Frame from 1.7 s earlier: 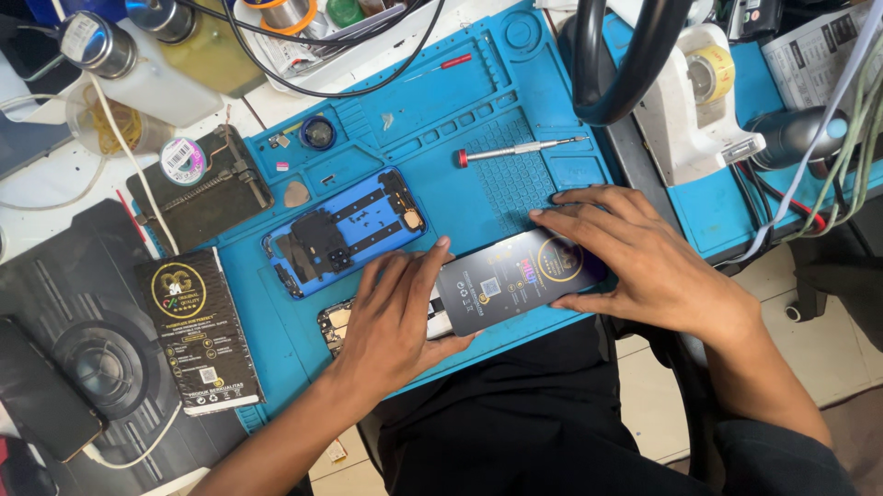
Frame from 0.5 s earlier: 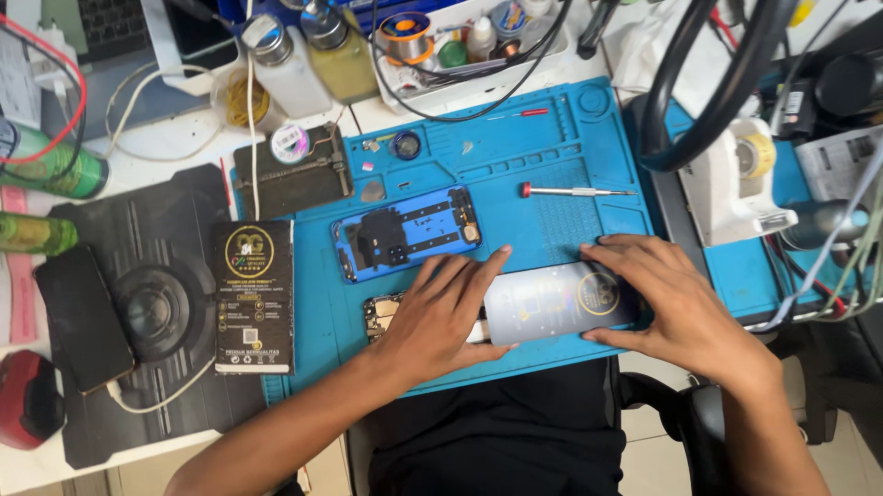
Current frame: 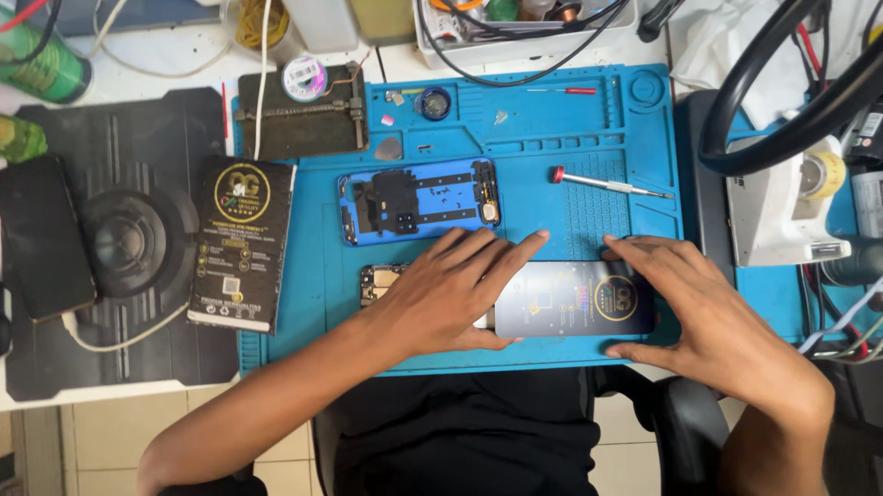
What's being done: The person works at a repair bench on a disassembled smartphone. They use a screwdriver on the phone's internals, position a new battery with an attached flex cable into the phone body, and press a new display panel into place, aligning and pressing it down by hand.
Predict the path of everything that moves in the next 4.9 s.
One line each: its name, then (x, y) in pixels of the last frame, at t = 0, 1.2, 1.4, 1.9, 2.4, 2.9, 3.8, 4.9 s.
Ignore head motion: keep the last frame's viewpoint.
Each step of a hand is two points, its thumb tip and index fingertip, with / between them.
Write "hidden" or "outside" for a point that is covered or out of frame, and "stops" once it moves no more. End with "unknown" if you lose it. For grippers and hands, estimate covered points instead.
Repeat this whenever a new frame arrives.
left hand: (512, 345)/(537, 233) (503, 343)/(536, 244) (504, 344)/(531, 243) (509, 343)/(522, 243) (505, 341)/(523, 243) (507, 340)/(526, 245) (507, 338)/(519, 247) (504, 340)/(516, 249)
right hand: (609, 359)/(608, 239) (600, 365)/(604, 243) (596, 360)/(607, 230) (643, 440)/(627, 260) outside outside (648, 350)/(672, 276) (623, 370)/(647, 246)

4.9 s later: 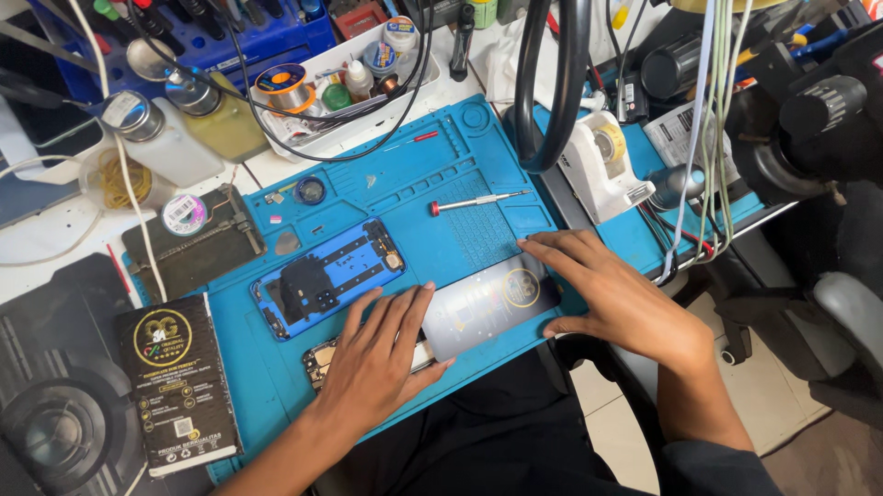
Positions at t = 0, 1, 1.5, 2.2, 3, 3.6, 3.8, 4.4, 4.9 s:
right hand: (546, 345)/(519, 241) (545, 335)/(520, 241) (545, 334)/(520, 241) (547, 335)/(518, 241) (548, 330)/(516, 242) stops

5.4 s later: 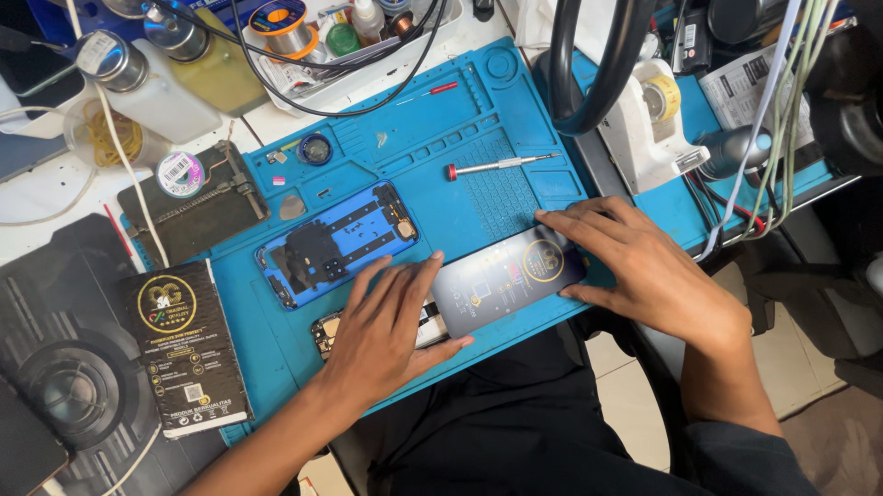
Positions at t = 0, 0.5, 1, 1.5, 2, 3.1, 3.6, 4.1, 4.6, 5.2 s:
black plastic motherboard cover: (310, 255) (310, 255) (310, 255) (310, 255) (310, 255) (310, 255) (315, 263) (309, 250) (303, 269) (309, 278)
blue phone back housing: (337, 244) (337, 244) (337, 244) (348, 245) (359, 235) (358, 237) (349, 246) (341, 253) stops
left hand: (470, 344)/(433, 253) (462, 358)/(411, 244) (333, 299)/(281, 224) (337, 296)/(284, 210) (335, 298)/(310, 239) (286, 263)/(325, 232) (328, 246)/(325, 227) (293, 233)/(271, 227) (275, 265)/(256, 235) (291, 281)/(285, 279)
right hand: (569, 302)/(540, 213) (558, 302)/(543, 212) (476, 262)/(451, 212) (413, 259)/(347, 184) (430, 250)/(370, 166) (433, 252)/(385, 193) (439, 262)/(396, 206) (436, 272)/(394, 221) (421, 283)/(378, 232) (413, 286)/(369, 236)

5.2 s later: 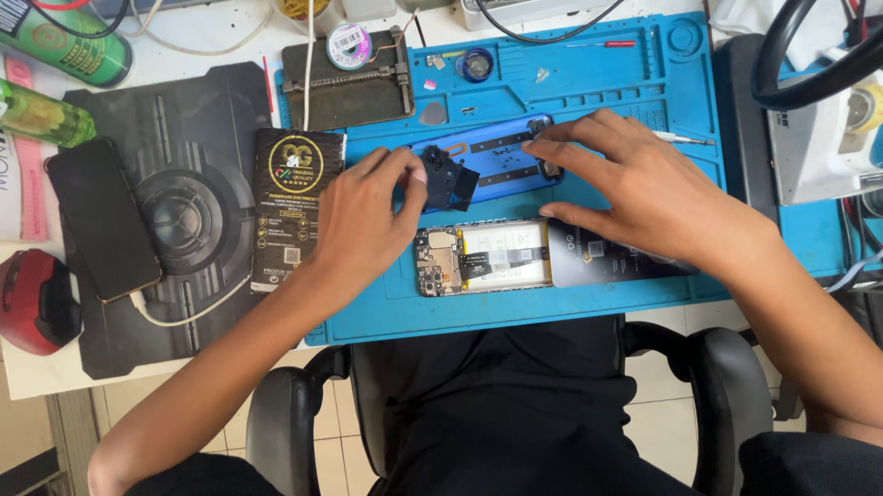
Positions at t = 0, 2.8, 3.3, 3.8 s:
black plastic motherboard cover: (444, 179) (459, 156) stops
left hand: (422, 179)/(416, 175) (583, 299)/(611, 193) (567, 309)/(618, 201) (561, 310)/(603, 200)

